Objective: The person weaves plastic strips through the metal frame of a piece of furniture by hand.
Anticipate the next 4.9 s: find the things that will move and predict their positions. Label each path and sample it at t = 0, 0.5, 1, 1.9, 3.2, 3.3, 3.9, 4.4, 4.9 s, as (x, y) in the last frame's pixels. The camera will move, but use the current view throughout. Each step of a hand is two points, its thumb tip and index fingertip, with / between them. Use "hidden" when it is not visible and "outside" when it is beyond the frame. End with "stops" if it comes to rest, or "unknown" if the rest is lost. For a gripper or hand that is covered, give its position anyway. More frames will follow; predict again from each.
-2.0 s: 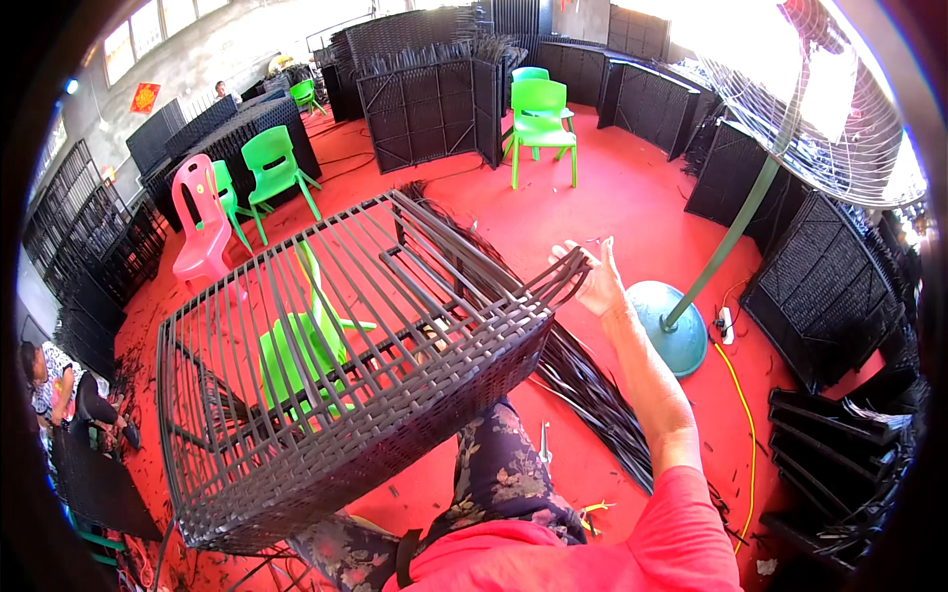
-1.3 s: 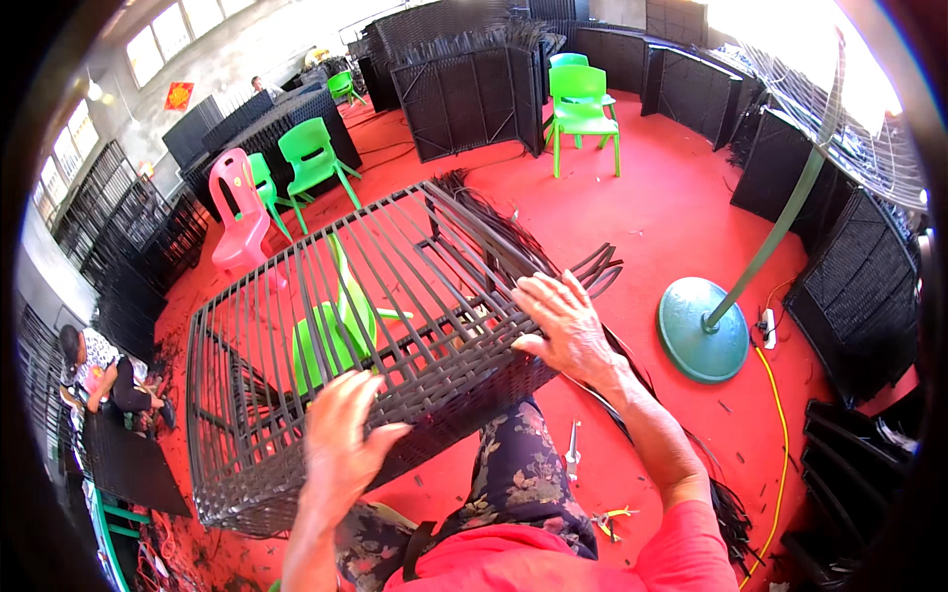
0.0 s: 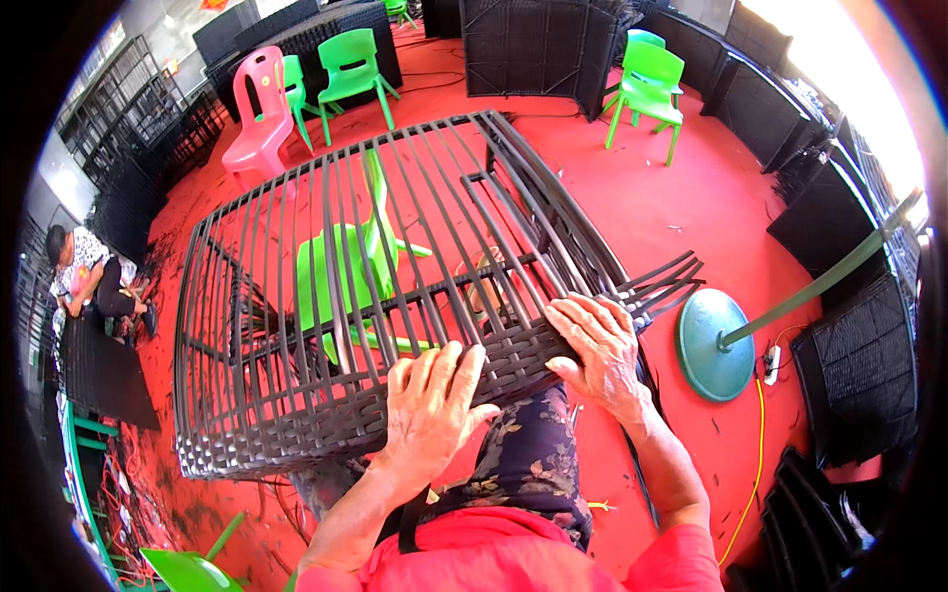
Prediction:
flat black plastic weaving strip: (407, 371) (437, 363) (393, 369) (317, 388) (387, 380) (386, 379) (358, 388) (330, 399) (311, 402)
left hand: (491, 408)/(474, 345) (489, 407)/(471, 354) (449, 417)/(426, 382) (164, 436)/(179, 429) (169, 447)/(175, 463) (165, 463)/(168, 465) (408, 431)/(364, 384) (343, 430)/(307, 396) (266, 436)/(238, 413)
right hand: (545, 359)/(555, 307) (616, 325)/(635, 291) (683, 331)/(693, 308) (656, 273)/(640, 255) (677, 284)/(659, 281) (692, 310)/(679, 304) (508, 369)/(510, 323) (502, 367)/(497, 323) (502, 365)/(498, 319)

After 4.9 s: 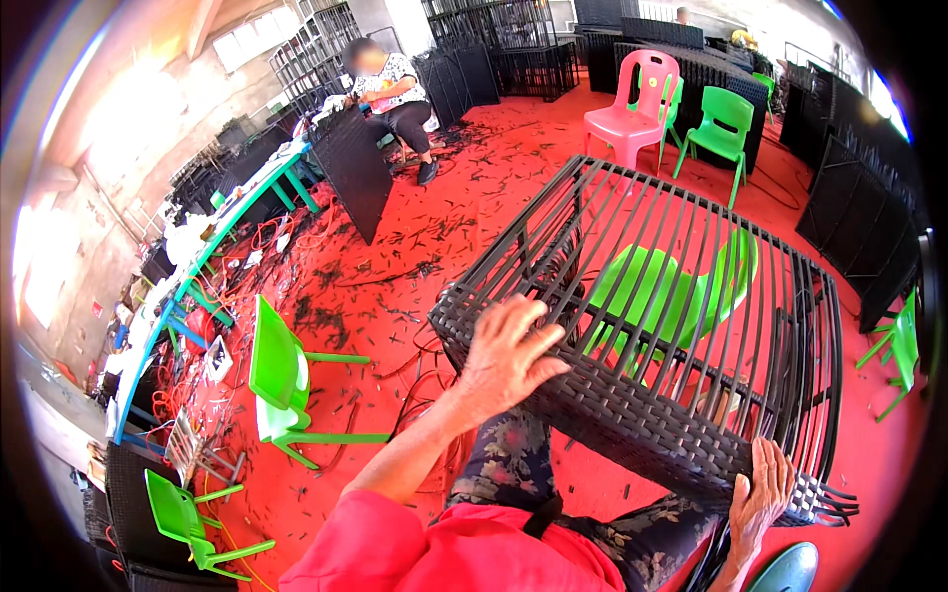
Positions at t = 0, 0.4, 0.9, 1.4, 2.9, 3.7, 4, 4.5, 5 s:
left hand: (566, 366)/(553, 327) (486, 291)/(487, 286) (471, 287)/(473, 287) (474, 290)/(472, 284) (550, 317)/(557, 292) (565, 369)/(576, 340) (580, 371)/(592, 342) (606, 373)/(607, 341) (694, 589)/(728, 562)
right hand: (744, 470)/(764, 438) (746, 471)/(763, 439) (743, 468)/(762, 438) (737, 467)/(760, 436) (656, 559)/(663, 557) (688, 553)/(691, 551) (691, 521)/(695, 517) (710, 477)/(713, 467) (684, 524)/(689, 507)

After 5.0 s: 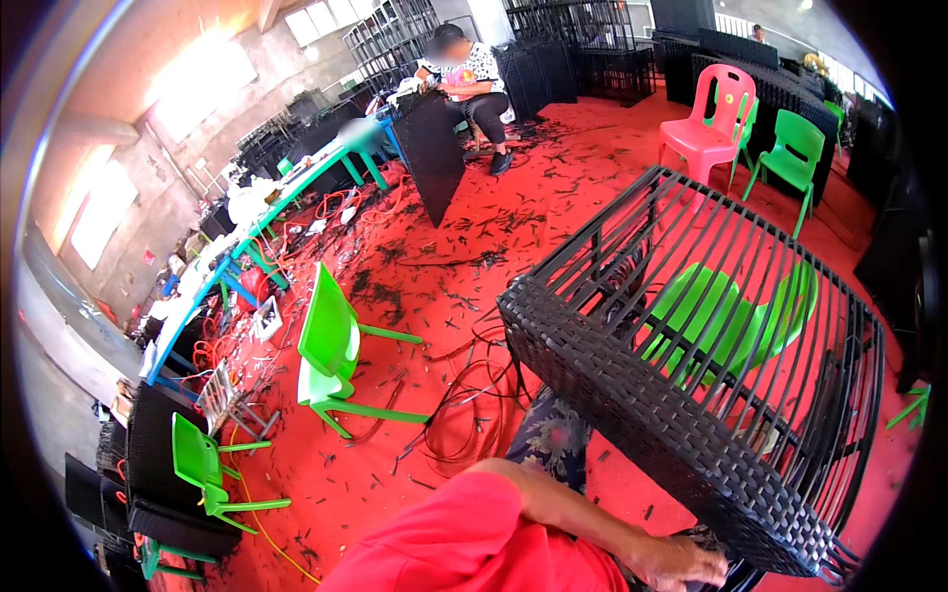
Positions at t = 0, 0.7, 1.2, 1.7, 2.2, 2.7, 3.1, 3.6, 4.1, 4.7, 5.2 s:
flat black plastic weaving strip: hidden hidden outside outside outside outside hidden hidden hidden outside (812, 590)
left hand: outside/(722, 587) outside (739, 576)/(740, 578) (743, 475)/(758, 475) outside (800, 591)/(809, 589) (845, 496)/(852, 495) (846, 499)/(855, 493) (837, 515)/(838, 504) (827, 489)/(826, 476) (828, 487)/(833, 472)

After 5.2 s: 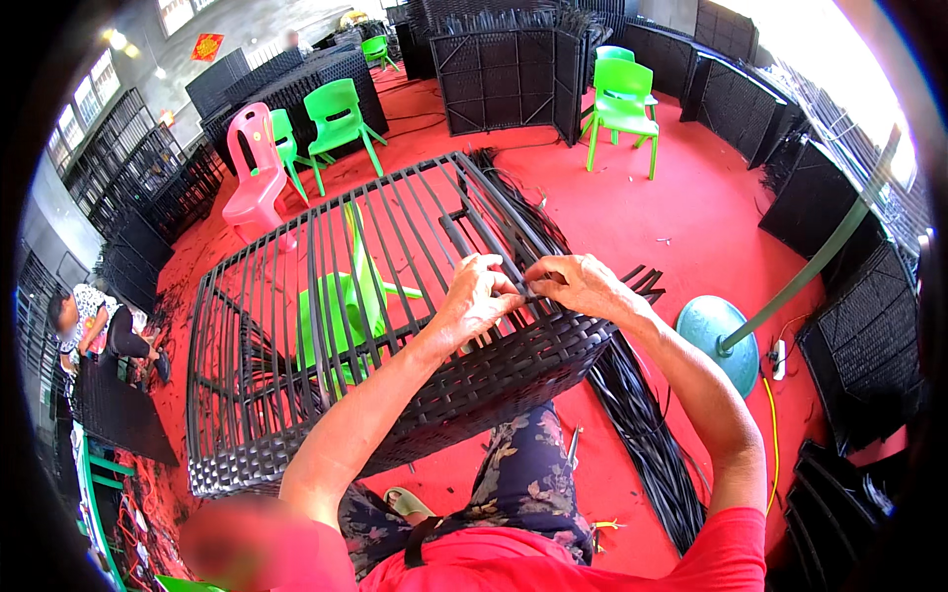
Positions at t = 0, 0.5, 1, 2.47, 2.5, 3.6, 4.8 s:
flat black plastic weaving strip: (637, 333) (580, 305) (569, 288) (531, 302) (527, 303) (482, 320) (461, 327)
left hand: (518, 295)/(510, 282) (486, 319)/(484, 311) (464, 308)/(454, 305) (377, 347)/(374, 343) (373, 349)/(371, 346) (329, 362)/(328, 350) (317, 378)/(310, 373)
right hand: (537, 283)/(534, 278) (512, 305)/(518, 303) (475, 310)/(476, 310) (395, 343)/(397, 333) (388, 349)/(393, 344) (360, 360)/(382, 366) (342, 360)/(343, 350)

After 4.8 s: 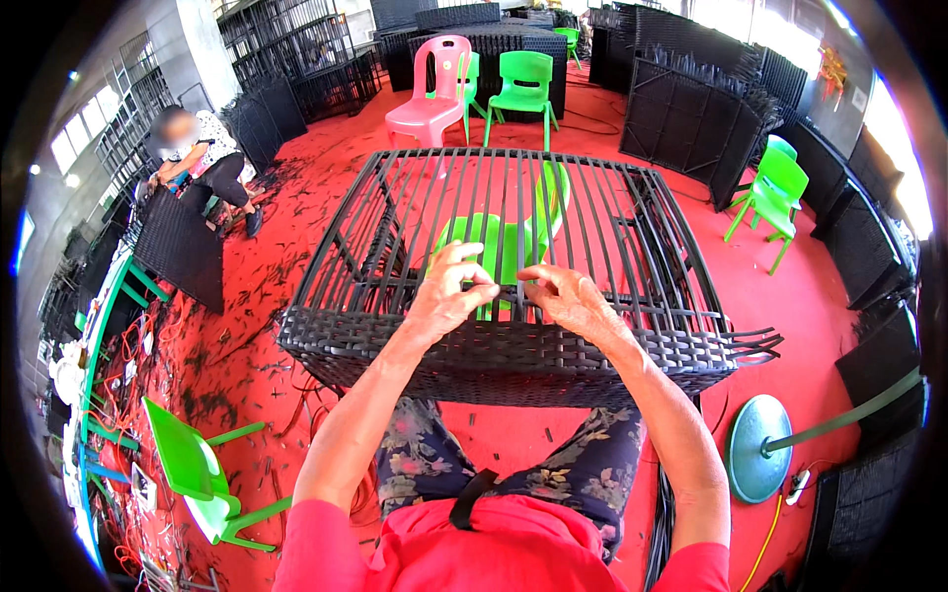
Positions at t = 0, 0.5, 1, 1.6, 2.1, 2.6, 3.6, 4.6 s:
flat black plastic weaving strip: (644, 306) (611, 308) (597, 301) (561, 297) (530, 294) (529, 301) (485, 294) (481, 298)
left hand: (492, 291)/(485, 283) (467, 303)/(475, 294) (455, 290)/(454, 288) (430, 301)/(433, 290) (390, 295)/(391, 291) (379, 293)/(373, 290) (324, 281)/(326, 286) (333, 290)/(331, 292)
right hand: (529, 285)/(527, 279) (500, 299)/(508, 301) (478, 283)/(477, 274) (450, 296)/(470, 302) (418, 292)/(434, 308) (418, 287)/(421, 286) (370, 279)/(373, 275) (352, 290)/(365, 296)

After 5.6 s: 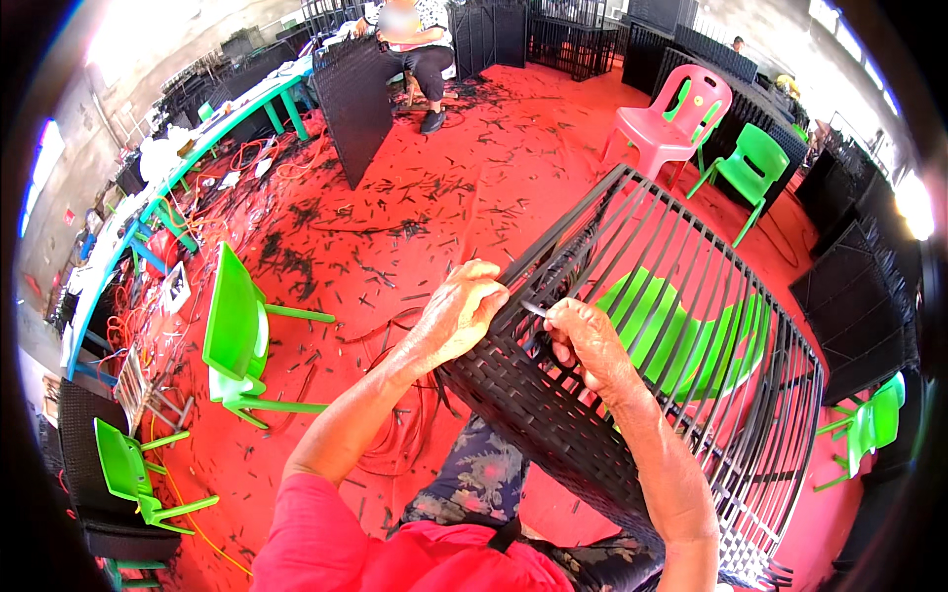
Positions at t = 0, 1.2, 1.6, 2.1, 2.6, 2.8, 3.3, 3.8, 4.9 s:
flat black plastic weaving strip: (630, 400) (582, 369) (589, 374) (572, 360) (601, 389) (593, 394) (625, 415) (642, 407) (711, 453)
left hand: (506, 293)/(502, 285) (353, 202)/(353, 197) (415, 250)/(441, 283) (344, 157)/(359, 179) (469, 267)/(476, 268) (390, 227)/(401, 220) (393, 212)/(411, 220) (373, 214)/(391, 218) (304, 181)/(311, 188)
right hand: (554, 305)/(549, 324) (592, 415)/(605, 374) (610, 432)/(637, 389) (608, 432)/(635, 391) (604, 433)/(632, 395) (605, 435)/(637, 397) (716, 500)/(735, 482) outside (784, 543)/(786, 527)

